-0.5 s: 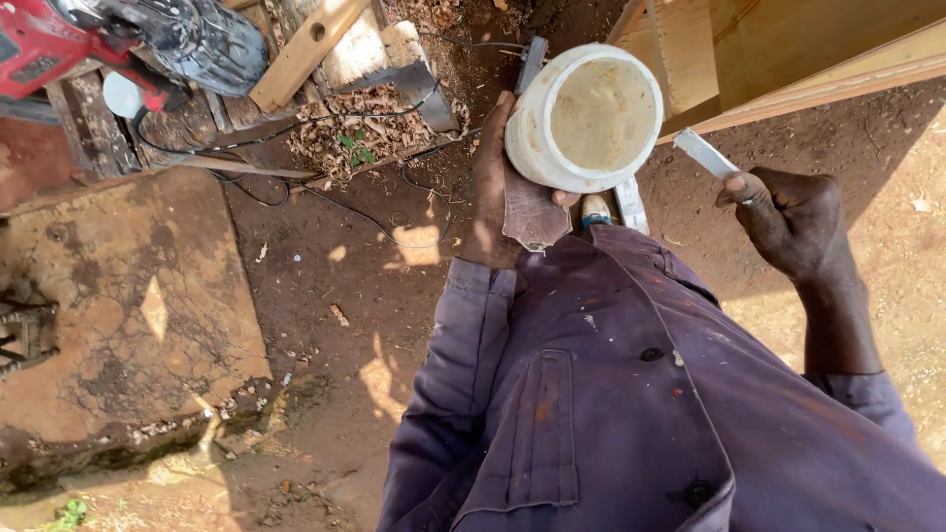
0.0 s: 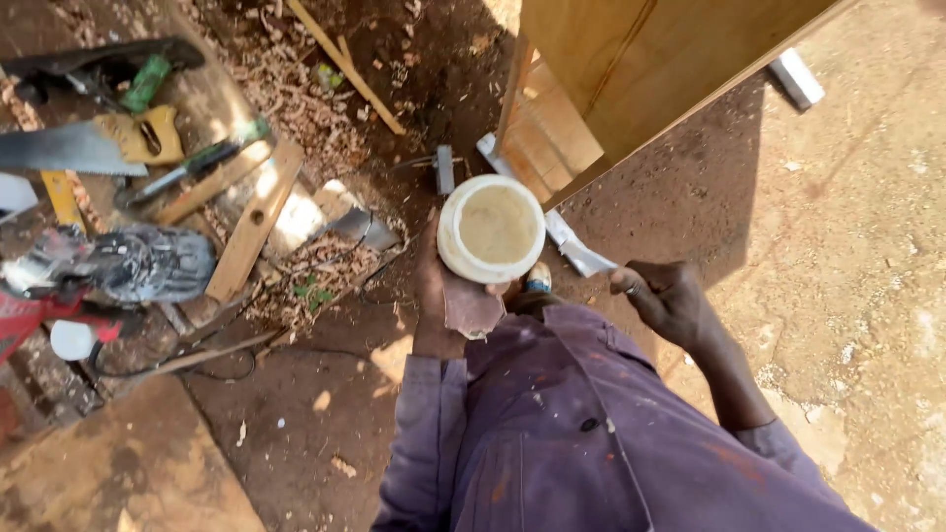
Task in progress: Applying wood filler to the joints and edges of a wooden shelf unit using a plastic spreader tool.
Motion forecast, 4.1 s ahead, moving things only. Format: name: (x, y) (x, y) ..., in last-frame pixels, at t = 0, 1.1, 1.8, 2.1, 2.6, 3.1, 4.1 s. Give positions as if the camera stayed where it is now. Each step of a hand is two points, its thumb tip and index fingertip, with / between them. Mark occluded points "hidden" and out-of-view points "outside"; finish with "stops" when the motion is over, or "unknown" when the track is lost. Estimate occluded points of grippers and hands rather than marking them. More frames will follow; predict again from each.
white plastic jar of wood filler: (491, 229) (559, 220) (559, 198) (582, 193) (585, 205) (597, 222) (657, 235)
long thin spreader tool: (603, 265) (703, 285) (810, 292) (795, 281) (741, 267) (717, 261) (707, 271)
piece of reddish-brown sandpaper: (471, 307) (532, 295) (531, 250) (550, 232) (546, 237) (560, 251) (616, 260)
left hand: (435, 206)/(483, 207) (519, 194)/(584, 221) (533, 151)/(546, 151) (570, 211)/(559, 144) (573, 138)/(577, 166) (586, 161)/(575, 195) (646, 173)/(630, 192)
right hand: (614, 270)/(633, 304) (694, 272)/(690, 303) (802, 304)/(793, 259) (769, 282)/(753, 235) (725, 267)/(703, 249) (689, 242)/(674, 256) (736, 281)/(719, 285)

